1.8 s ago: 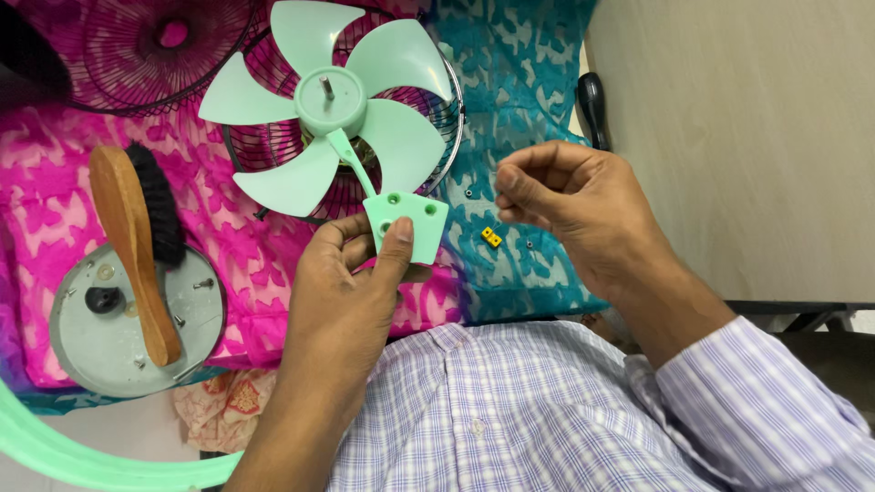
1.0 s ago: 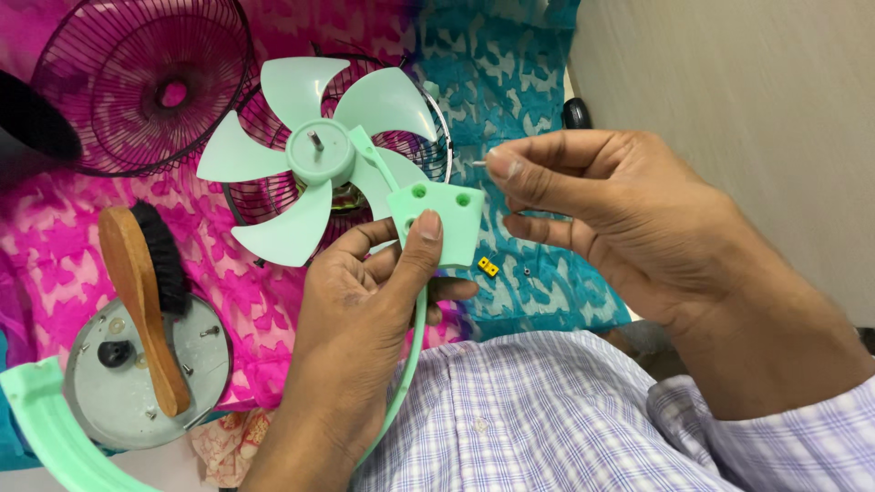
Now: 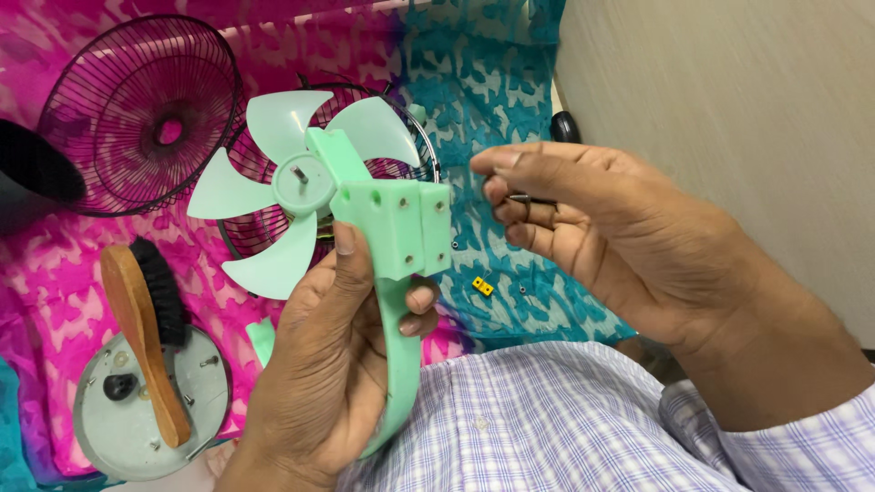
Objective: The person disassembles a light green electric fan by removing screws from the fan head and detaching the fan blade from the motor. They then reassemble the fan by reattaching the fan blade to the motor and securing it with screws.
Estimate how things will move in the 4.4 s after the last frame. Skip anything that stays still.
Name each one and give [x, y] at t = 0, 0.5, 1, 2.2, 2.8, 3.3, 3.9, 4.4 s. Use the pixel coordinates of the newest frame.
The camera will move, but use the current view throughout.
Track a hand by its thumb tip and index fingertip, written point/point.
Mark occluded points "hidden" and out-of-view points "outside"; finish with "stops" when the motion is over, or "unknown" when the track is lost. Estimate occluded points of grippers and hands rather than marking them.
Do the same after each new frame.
light green plastic bracket with curved arm: [394, 230] [396, 219] [410, 197] [324, 187] [311, 210] [267, 251] [328, 233] [356, 225]
short silver screw: hidden hidden hidden hidden [397, 127] [307, 217] [355, 203] [378, 201]
left hand: [336, 231]/[410, 236] [350, 229]/[412, 228] [340, 210]/[377, 165] [250, 157]/[345, 163] [266, 183]/[358, 168] [236, 209]/[321, 232] [274, 196]/[388, 186] [275, 183]/[412, 191]
right hand: [508, 160]/[476, 172] [446, 229]/[451, 217] [475, 228]/[466, 168] [419, 174]/[404, 152] [442, 128]/[428, 78] [349, 224]/[340, 154] [393, 209]/[405, 158] [419, 200]/[435, 160]

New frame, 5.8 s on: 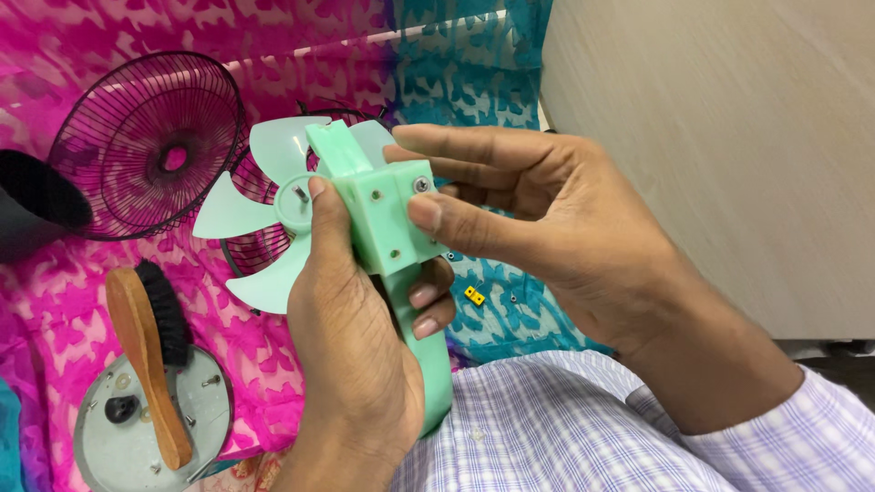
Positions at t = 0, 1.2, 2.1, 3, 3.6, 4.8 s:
light green plastic bracket with curved arm: [391, 216] [253, 218] [62, 289] [118, 281] [135, 285] [105, 281]
green fan blade on motor with black rear grille: [304, 204] [304, 204] [245, 164] [209, 230] [217, 223] [211, 233]
short silver screw: [421, 184] [265, 175] [48, 254] [112, 243] [138, 248] [111, 235]
left hand: [301, 182]/[413, 182] [223, 191]/[302, 212] [46, 268]/[152, 254] [78, 256]/[199, 246] [115, 262]/[211, 254] [73, 230]/[207, 246]
right hand: [431, 208]/[400, 149] [412, 210]/[411, 218] [400, 182]/[388, 173] [377, 269]/[380, 255] [354, 255]/[383, 239] [433, 274]/[428, 264]

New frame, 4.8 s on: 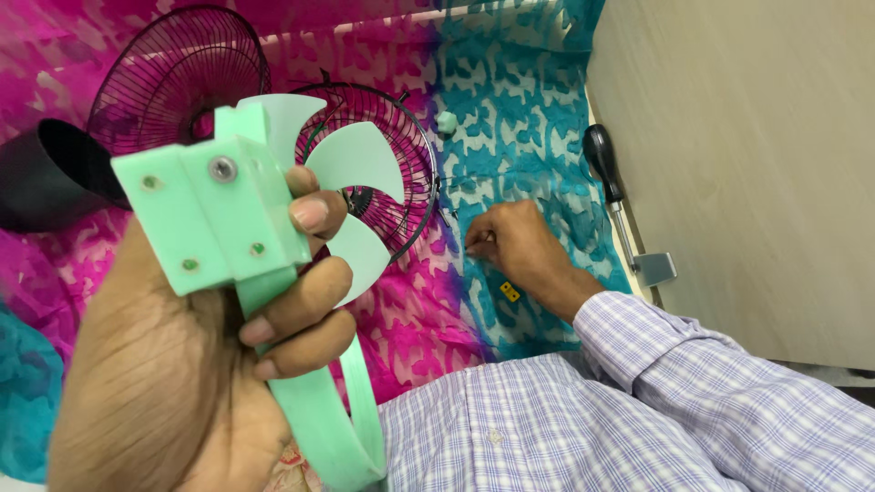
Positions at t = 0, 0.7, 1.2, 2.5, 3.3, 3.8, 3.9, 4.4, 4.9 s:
light green plastic bracket with curved arm: [212, 216] [330, 239] [321, 261] [334, 274] [352, 248] [381, 249] [389, 248] [396, 248] [404, 234]
short silver screw: [221, 168] [354, 215] [345, 238] [364, 253] hidden hidden hidden hidden hidden
long silver screw: hidden hidden hidden hidden [432, 213] [409, 226] [413, 226] hidden hidden
left hand: [186, 159]/[309, 192] [276, 204]/[346, 232] [268, 224]/[345, 248] [281, 237]/[340, 275] [314, 218]/[343, 266] [348, 203]/[372, 247] [356, 207]/[359, 250] [367, 203]/[360, 247] [367, 193]/[382, 228]
right hand: [477, 253]/[472, 242] [451, 250]/[447, 214] [409, 207]/[419, 190] [368, 220]/[411, 197] [443, 213]/[443, 221] [416, 223]/[419, 201] [421, 224]/[432, 211] [414, 257]/[411, 214] [428, 223]/[412, 223]

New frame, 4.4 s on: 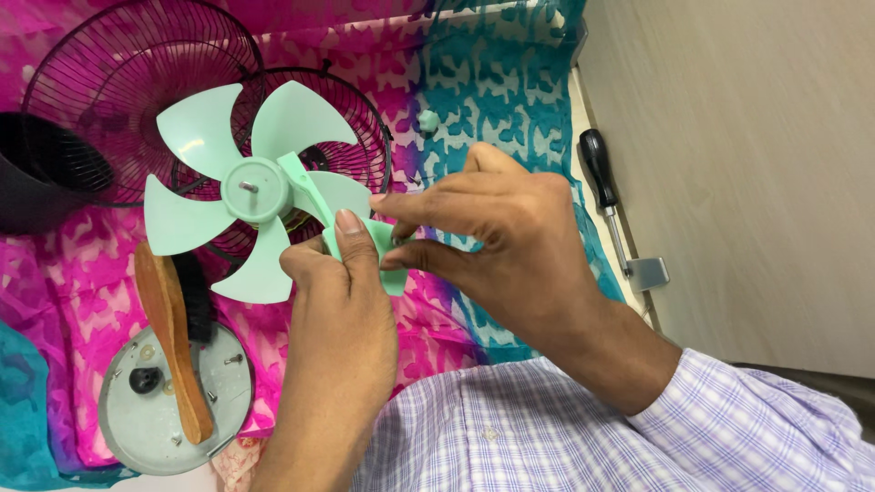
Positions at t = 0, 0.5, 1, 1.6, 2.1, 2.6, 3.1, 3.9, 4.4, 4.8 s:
light green plastic bracket with curved arm: [377, 254] [385, 240] [382, 224] [377, 227] [377, 224] [387, 228] [398, 230] [452, 278] [443, 269] [443, 266]
black-handled screwdriver: [603, 189] [603, 189] [603, 189] [603, 189] [603, 189] [603, 189] [603, 189] [610, 154] [624, 105] [609, 151]
long silver screw: hidden hidden hidden [390, 211] [410, 183] [402, 202] hidden hidden hidden hidden
left hand: [344, 210]/[341, 254] [342, 200]/[363, 234] [343, 178]/[345, 211] [348, 184]/[323, 226] [342, 175]/[331, 219] [359, 179]/[333, 225] [375, 179]/[337, 217] [442, 247]/[422, 281] [435, 242]/[420, 263] [438, 245]/[411, 247]
right hand: [393, 264]/[388, 221] [408, 229]/[394, 227] [409, 210]/[390, 204] [397, 244]/[399, 192] [428, 184]/[428, 167] [408, 220]/[404, 195] [408, 217]/[423, 199] [607, 170]/[616, 135] [623, 132]/[638, 86] [575, 163]/[594, 139]

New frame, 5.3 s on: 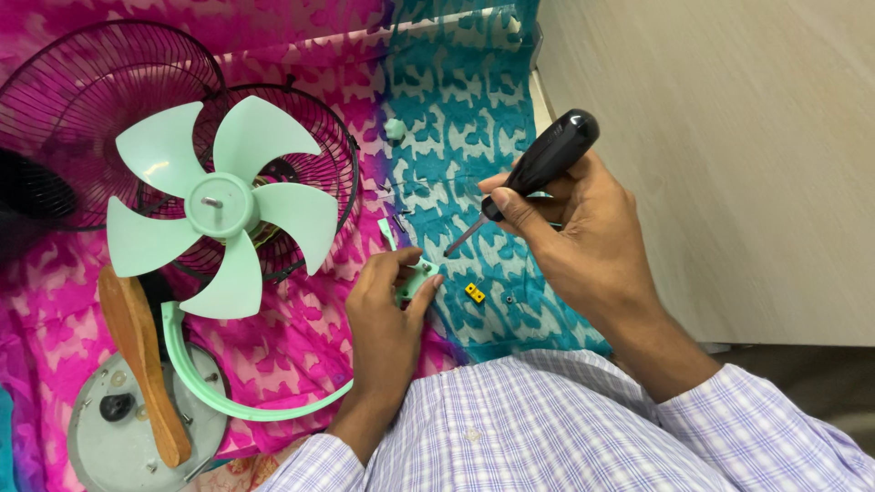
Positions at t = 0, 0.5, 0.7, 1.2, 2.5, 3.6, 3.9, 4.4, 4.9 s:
black-handled screwdriver: [522, 183] [469, 203] [462, 207] [443, 209] [439, 196] [435, 203] [451, 188] [455, 196] [463, 196]
left hand: [438, 278]/[418, 253] [430, 270]/[414, 247] [430, 272]/[415, 247] [439, 271]/[419, 250] [433, 276]/[418, 234] [441, 268]/[418, 251] [432, 268]/[411, 225] [437, 264]/[414, 236] [442, 265]/[420, 224]
right hand: [501, 193]/[515, 171] [450, 224]/[463, 200] [439, 231]/[455, 203] [413, 238]/[446, 207] [395, 224]/[423, 177] [400, 234]/[420, 179] [412, 214]/[404, 177] [406, 222]/[414, 182] [421, 201]/[454, 162]

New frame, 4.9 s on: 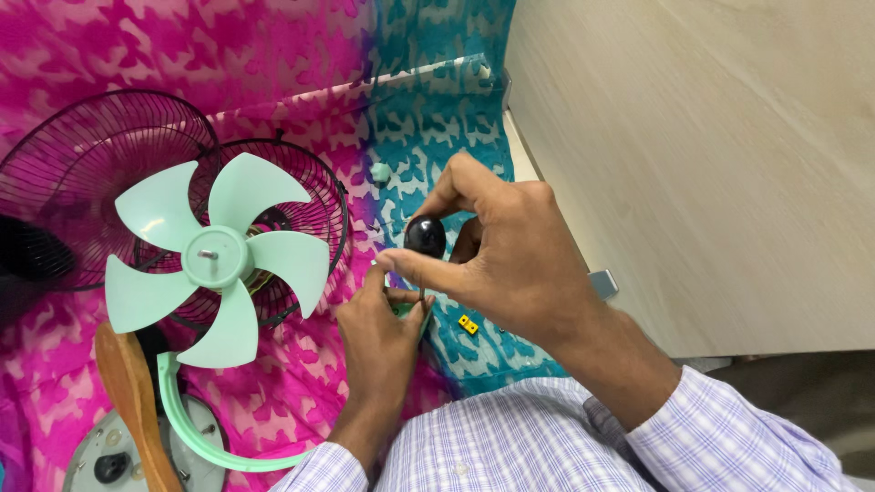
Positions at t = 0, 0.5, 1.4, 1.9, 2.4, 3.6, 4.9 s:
light green plastic bracket with curved arm: [405, 310] [401, 307] [411, 320] [415, 318] [417, 320] [404, 306] [412, 263]
black-handled screwdriver: [424, 246] [427, 246] [421, 225] [428, 222] [430, 226] [469, 216] [520, 212]
left hand: [427, 303]/[403, 264] [426, 307]/[381, 256] [426, 280]/[426, 265] [426, 282]/[426, 267] [429, 279]/[426, 269] [435, 315]/[375, 270] [457, 277]/[401, 236]
right hand: [390, 250]/[418, 213] [392, 257]/[419, 216] [394, 238]/[393, 200] [395, 231]/[413, 194] [394, 237]/[413, 195] [454, 189]/[490, 171] [486, 266]/[494, 260]

